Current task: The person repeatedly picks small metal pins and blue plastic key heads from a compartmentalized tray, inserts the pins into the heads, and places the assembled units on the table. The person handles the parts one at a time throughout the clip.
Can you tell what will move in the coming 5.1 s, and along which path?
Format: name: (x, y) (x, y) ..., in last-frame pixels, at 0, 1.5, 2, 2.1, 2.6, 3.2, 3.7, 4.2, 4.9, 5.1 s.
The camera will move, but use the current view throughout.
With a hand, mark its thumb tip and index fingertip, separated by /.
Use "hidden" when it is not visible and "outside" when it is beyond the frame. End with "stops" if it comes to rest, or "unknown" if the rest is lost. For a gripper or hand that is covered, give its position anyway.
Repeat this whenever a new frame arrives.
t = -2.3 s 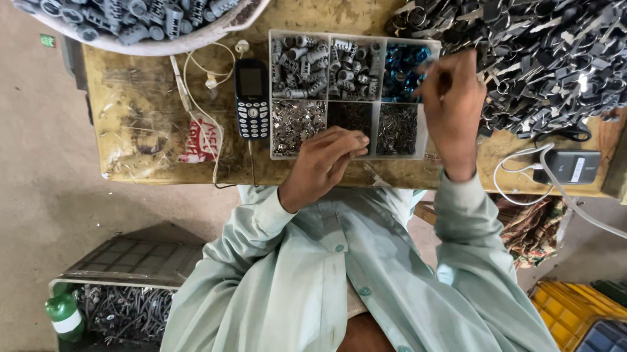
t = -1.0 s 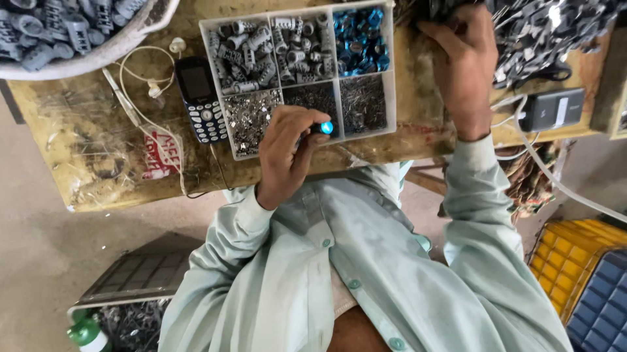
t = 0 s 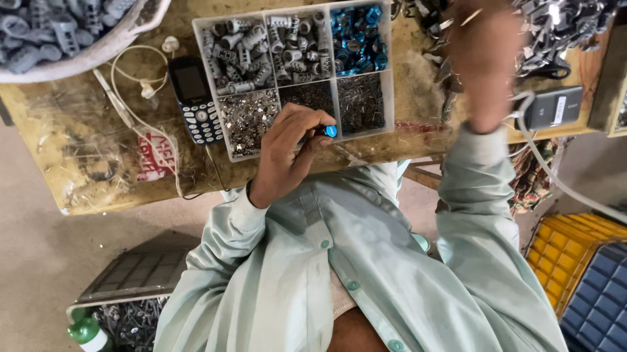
grey lock cylinder with black key: (443, 70) (413, 68) stops
small metal lock shutter assembly: hidden hidden hidden (288, 145) (322, 129) (317, 130) (310, 133) (310, 136) (322, 137) (320, 134)
left hand: (331, 139)/(329, 120) (268, 136)/(261, 139) (267, 140)/(262, 134) (287, 142)/(286, 136) (312, 135)/(313, 121) (313, 142)/(310, 115) (305, 135)/(308, 130) (307, 137)/(306, 132) (318, 139)/(320, 131) (315, 134)/(319, 129)
right hand: outside (385, 89)/(380, 77) (320, 118)/(321, 112) (320, 123)/(320, 121) (330, 125)/(322, 130) (325, 134)/(329, 131) (355, 119)/(354, 110) (366, 105)/(366, 101) (335, 132)/(339, 124) (325, 134)/(333, 130)

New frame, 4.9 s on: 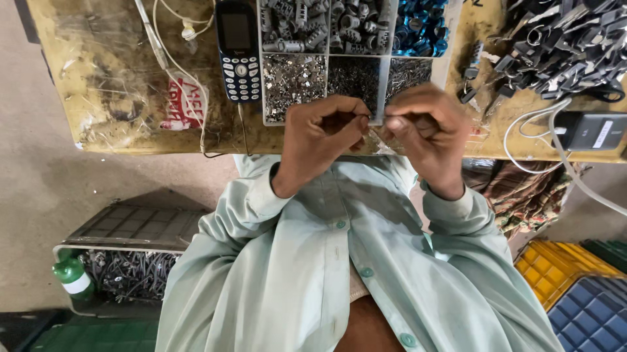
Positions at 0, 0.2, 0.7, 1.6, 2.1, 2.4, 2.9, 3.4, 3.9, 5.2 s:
small metal lock shutter assembly: (368, 118) (367, 114) (369, 113) (372, 112) (374, 115) (357, 128) (351, 106) (362, 109) (373, 111) hidden
left hand: (364, 120)/(367, 112) (361, 114)/(366, 109) (363, 122)/(368, 110) (361, 112)/(370, 106) (364, 117)/(369, 109) (355, 133)/(361, 129) (343, 105)/(347, 105) (356, 113)/(349, 116) (366, 117)/(372, 103) (356, 119)/(366, 90)
right hand: (383, 115)/(391, 107) (371, 116)/(383, 112) (376, 112)/(388, 107) (378, 120)/(388, 114) (376, 116)/(388, 113) (368, 134)/(371, 116) (372, 79)/(355, 58) (385, 106)/(372, 96) (412, 73)/(398, 72) (383, 112)/(382, 97)

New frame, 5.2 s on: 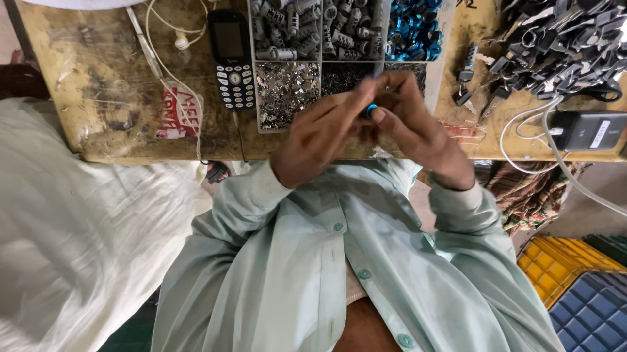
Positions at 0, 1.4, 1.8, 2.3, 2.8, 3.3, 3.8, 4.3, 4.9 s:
grey lock cylinder with black key: (468, 65) (379, 102) hidden hidden hidden hidden hidden hidden hidden
blue lock cap: (372, 111) (381, 122) hidden hidden hidden hidden hidden hidden hidden
small metal lock shutter assembly: hidden hidden hidden (334, 115) (373, 111) (345, 111) (374, 116) (375, 118) (366, 126)
left hand: (355, 122)/(363, 94) (374, 131)/(376, 117) (315, 109)/(305, 108) (334, 117)/(324, 110) (365, 116)/(369, 100) (347, 110)/(347, 105) (370, 119)/(371, 114) (364, 120)/(365, 110) (363, 128)/(365, 127)
right hand: (381, 115)/(381, 100) (361, 133)/(393, 90) (409, 83)/(406, 68) (366, 116)/(365, 108) (381, 109)/(371, 114) (395, 109)/(397, 107) (391, 107)/(397, 102) (376, 120)/(384, 117) (378, 49)/(391, 36)

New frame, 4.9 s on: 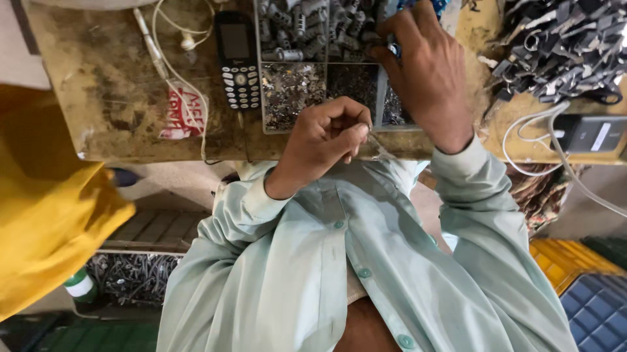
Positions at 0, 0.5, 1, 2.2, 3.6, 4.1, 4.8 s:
small metal lock shutter assembly: (367, 127) (367, 116) (365, 113) (379, 118) hidden hidden hidden
blue lock cap: hidden hidden hidden (410, 67) (359, 116) (383, 123) hidden
left hand: (364, 129)/(367, 128) (362, 115)/(364, 120) (362, 116)/(356, 118) (369, 126)/(373, 121) (358, 121)/(361, 101) (379, 128)/(387, 109) (295, 86)/(297, 67)
right hand: (379, 51)/(392, 37) (385, 107)/(381, 94) (391, 109)/(377, 101) (421, 74)/(434, 59) (494, 65)/(495, 58) (481, 99)/(445, 99) (478, 73)/(484, 55)

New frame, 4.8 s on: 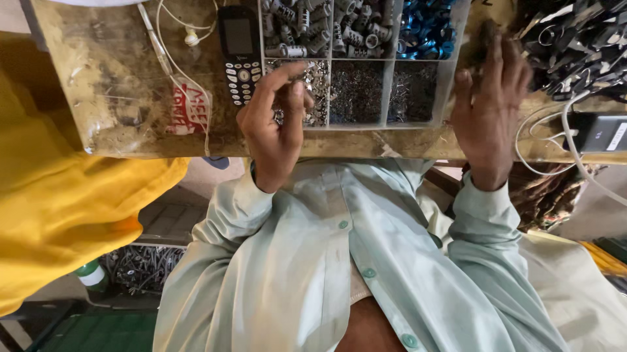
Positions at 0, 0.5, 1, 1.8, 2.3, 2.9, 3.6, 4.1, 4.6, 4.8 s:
small metal lock shutter assembly: hidden hidden hidden hidden (372, 115) (361, 102) stops
left hand: (299, 81)/(302, 61) (316, 87)/(322, 74) (328, 98)/(332, 86) (319, 99)/(318, 90) (364, 118)/(366, 111) (354, 103)/(364, 96) (354, 101)/(355, 90) stops
right hand: (488, 67)/(495, 48) (339, 101)/(343, 86) (373, 89)/(375, 79) (380, 94)/(374, 82) (371, 117)/(366, 94) (383, 94)/(387, 85) (378, 103)/(377, 97) stops

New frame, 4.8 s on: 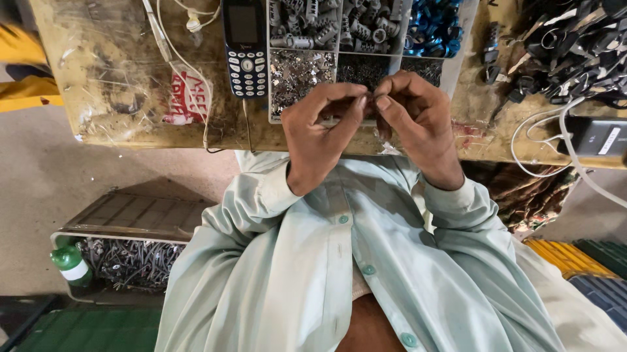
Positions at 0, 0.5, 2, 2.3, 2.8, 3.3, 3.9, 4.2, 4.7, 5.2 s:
small metal lock shutter assembly: (369, 95) (375, 96) (376, 99) (382, 112) (377, 113) (378, 111) (367, 128) (372, 140) (375, 138) (370, 118)
left hand: (361, 99)/(359, 88) (368, 100)/(366, 91) (368, 104)/(368, 83) (374, 116)/(379, 109) (370, 117)/(375, 110) (372, 115)/(375, 107) (361, 128)/(366, 123) (371, 140)/(376, 138) (373, 141)/(376, 137) (365, 118)/(370, 117)
right hand: (381, 99)/(378, 96) (387, 94)/(382, 94) (386, 102)/(386, 95) (390, 111)/(394, 85) (417, 103)/(419, 95) (418, 97)/(425, 89) (374, 136)/(375, 129) (373, 140)/(387, 124) (376, 146)/(382, 136) (405, 89)/(407, 80)

